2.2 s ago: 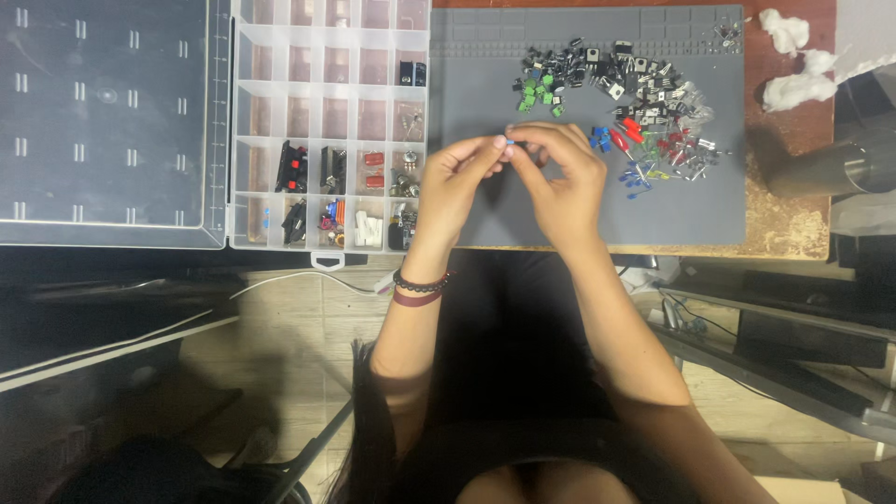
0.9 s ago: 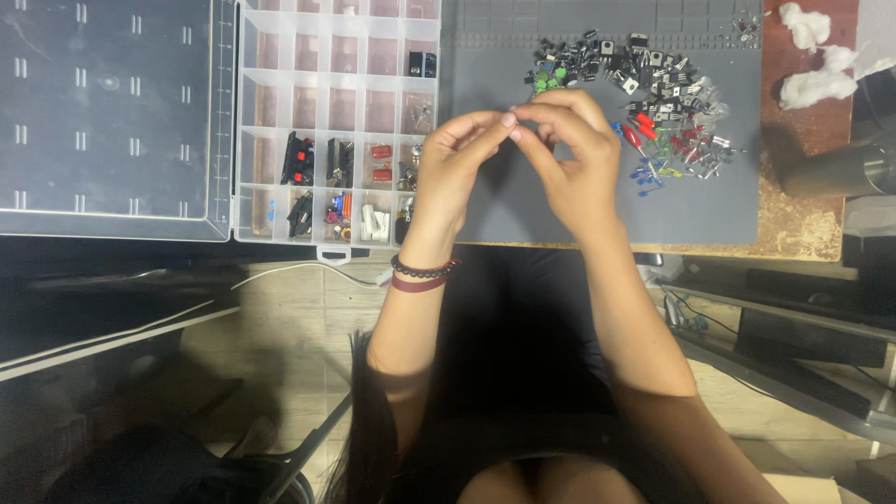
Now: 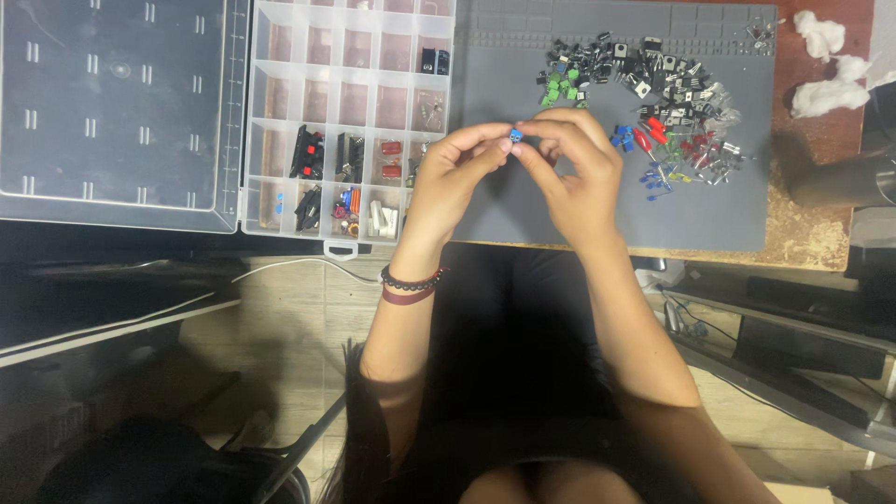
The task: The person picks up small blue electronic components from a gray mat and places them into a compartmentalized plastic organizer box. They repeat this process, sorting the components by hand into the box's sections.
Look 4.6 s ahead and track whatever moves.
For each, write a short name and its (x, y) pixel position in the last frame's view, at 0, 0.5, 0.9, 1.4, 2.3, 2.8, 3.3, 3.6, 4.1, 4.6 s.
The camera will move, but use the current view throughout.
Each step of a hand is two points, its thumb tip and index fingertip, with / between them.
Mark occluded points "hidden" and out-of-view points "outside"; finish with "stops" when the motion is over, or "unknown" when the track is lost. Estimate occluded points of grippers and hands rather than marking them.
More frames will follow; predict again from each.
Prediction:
small blue square electronic component: (515, 134) (499, 144) (486, 145) (475, 134) (449, 147) (454, 140) (438, 151) (429, 170) (358, 178) (264, 201)
left hand: (513, 145)/(512, 128) (496, 142)/(496, 138) (478, 150)/(476, 151) (467, 140)/(469, 136) (440, 147)/(438, 151) (441, 147)/(441, 141) (431, 154)/(429, 154) (431, 182)/(424, 164) (363, 185)/(356, 181) (266, 211)/(255, 206)
right hand: (516, 141)/(520, 125) (500, 146)/(494, 132) (487, 149)/(482, 135) (483, 135)/(480, 133) (452, 149)/(447, 136) (458, 145)/(455, 132) (444, 151)/(440, 155) (442, 152)/(434, 177) (420, 174)/(421, 197) (482, 151)/(481, 174)

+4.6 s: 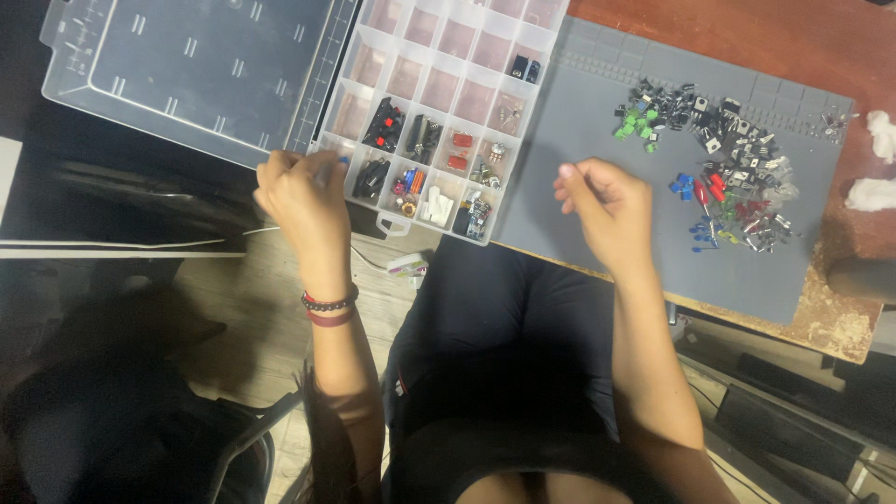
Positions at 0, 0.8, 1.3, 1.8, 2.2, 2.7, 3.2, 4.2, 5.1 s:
small blue square electronic component: hidden hidden hidden (706, 169) (599, 193) (597, 185) (596, 189) hidden hidden
left hand: (341, 171)/(335, 164) (546, 156)/(548, 152) (557, 164)/(560, 162) (561, 170)/(566, 159) (599, 196)/(624, 179) (600, 190)/(612, 173) (607, 194)/(616, 175) (601, 188)/(623, 172) (604, 180)/(627, 169)
right hand: (567, 166)/(558, 186) (696, 200)/(711, 184) (691, 185)/(700, 176) (710, 172)/(715, 169) (598, 192)/(603, 188) (599, 185)/(594, 181) (595, 186)/(586, 186) (601, 183)/(599, 185) (607, 179)/(609, 175)

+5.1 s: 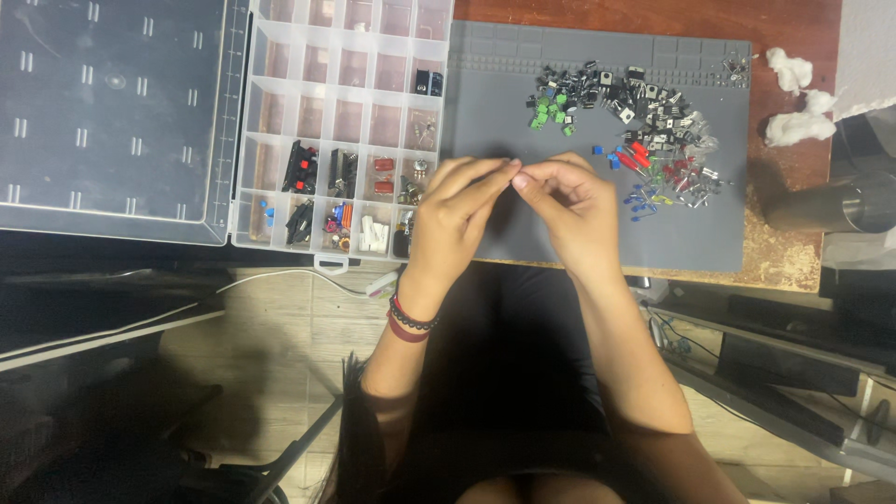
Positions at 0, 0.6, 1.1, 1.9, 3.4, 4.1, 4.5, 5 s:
small blue square electronic component: hidden (512, 192) (504, 186) (492, 176) (525, 193) stops
left hand: (505, 182)/(522, 168) (497, 181)/(511, 169) (511, 183)/(500, 159) (488, 182)/(492, 169) (523, 193)/(530, 185) (530, 208)/(532, 196) (522, 201)/(527, 202) (525, 213)/(528, 200)
right hand: (515, 177)/(517, 173) (502, 194)/(509, 185) (501, 182)/(508, 167) (490, 181)/(488, 165) (516, 188)/(519, 183) (510, 201)/(519, 191) (501, 212)/(508, 179) (512, 217)/(508, 199)

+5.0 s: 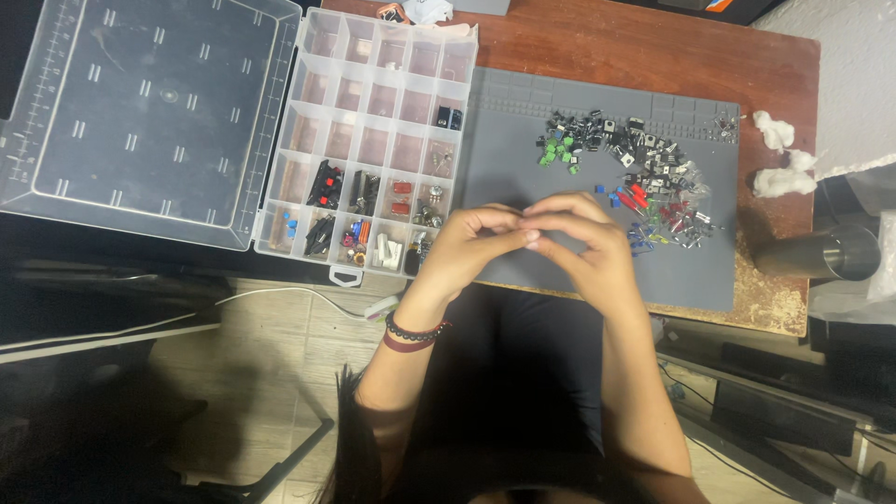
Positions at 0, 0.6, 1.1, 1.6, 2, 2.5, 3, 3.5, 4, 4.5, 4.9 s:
left hand: (536, 237)/(538, 226) (528, 221)/(538, 216) (524, 219)/(531, 210) (522, 224)/(527, 213) (535, 231)/(533, 213) (526, 219)/(534, 209) (522, 221)/(528, 217) (520, 220)/(527, 215) (526, 224)/(526, 215) (521, 232)/(529, 222) (503, 236)/(508, 218)
right hand: (524, 240)/(522, 223) (526, 225)/(534, 207) (522, 221)/(523, 212) (527, 217)/(528, 212) (535, 213)/(531, 209) (526, 223)/(522, 204) (524, 223)/(526, 210) (524, 229)/(517, 207) (524, 224)/(530, 218) (517, 221)/(526, 218) (515, 216)/(513, 230)

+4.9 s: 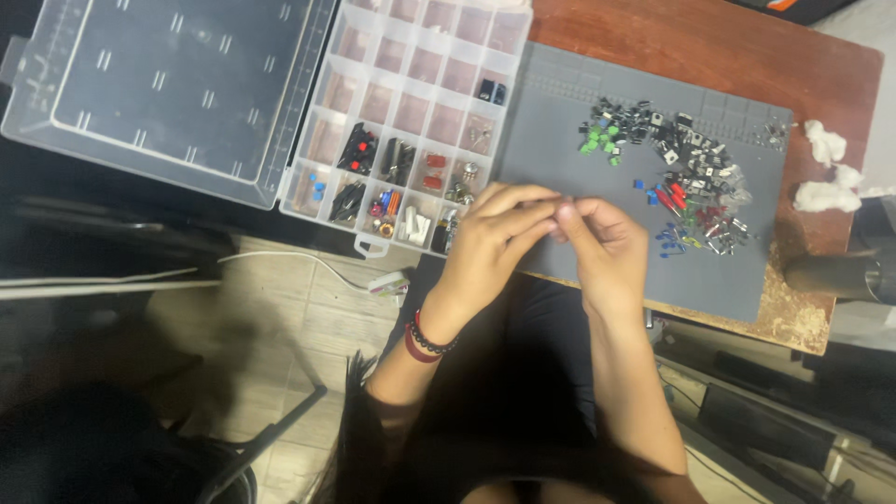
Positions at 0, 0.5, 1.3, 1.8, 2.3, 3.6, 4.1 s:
small blue square electronic component: (638, 183) (638, 183) (638, 183) (638, 183) (638, 183) (580, 205) (578, 204)
left hand: (555, 222)/(563, 204) (529, 231)/(538, 216) (321, 177)/(307, 177) (341, 156)/(341, 161) (601, 218)/(601, 215) (586, 210)/(594, 195) (581, 209)/(595, 189)
right hand: (562, 203)/(557, 218) (547, 210)/(550, 238) (548, 202)/(548, 230) (601, 186)/(608, 193) (654, 205)/(662, 190) (579, 209)/(583, 206) (584, 205)/(576, 205)

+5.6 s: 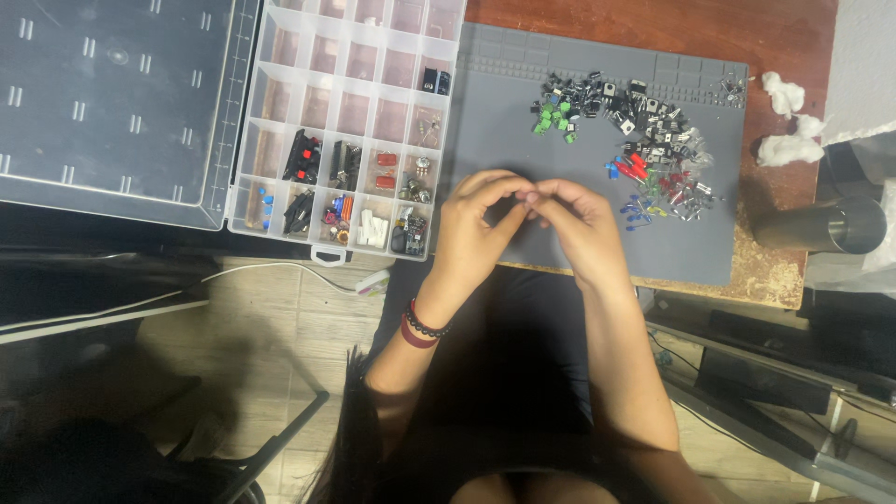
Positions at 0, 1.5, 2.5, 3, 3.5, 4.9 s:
left hand: (524, 203)/(535, 184) (538, 203)/(545, 183) (536, 202)/(541, 191) (538, 201)/(547, 191) (539, 197)/(542, 188) (546, 214)/(541, 201)
right hand: (525, 192)/(522, 195) (541, 197)/(528, 200) (537, 197)/(531, 192) (529, 201)/(525, 200) (542, 191)/(541, 196) (534, 208)/(538, 200)

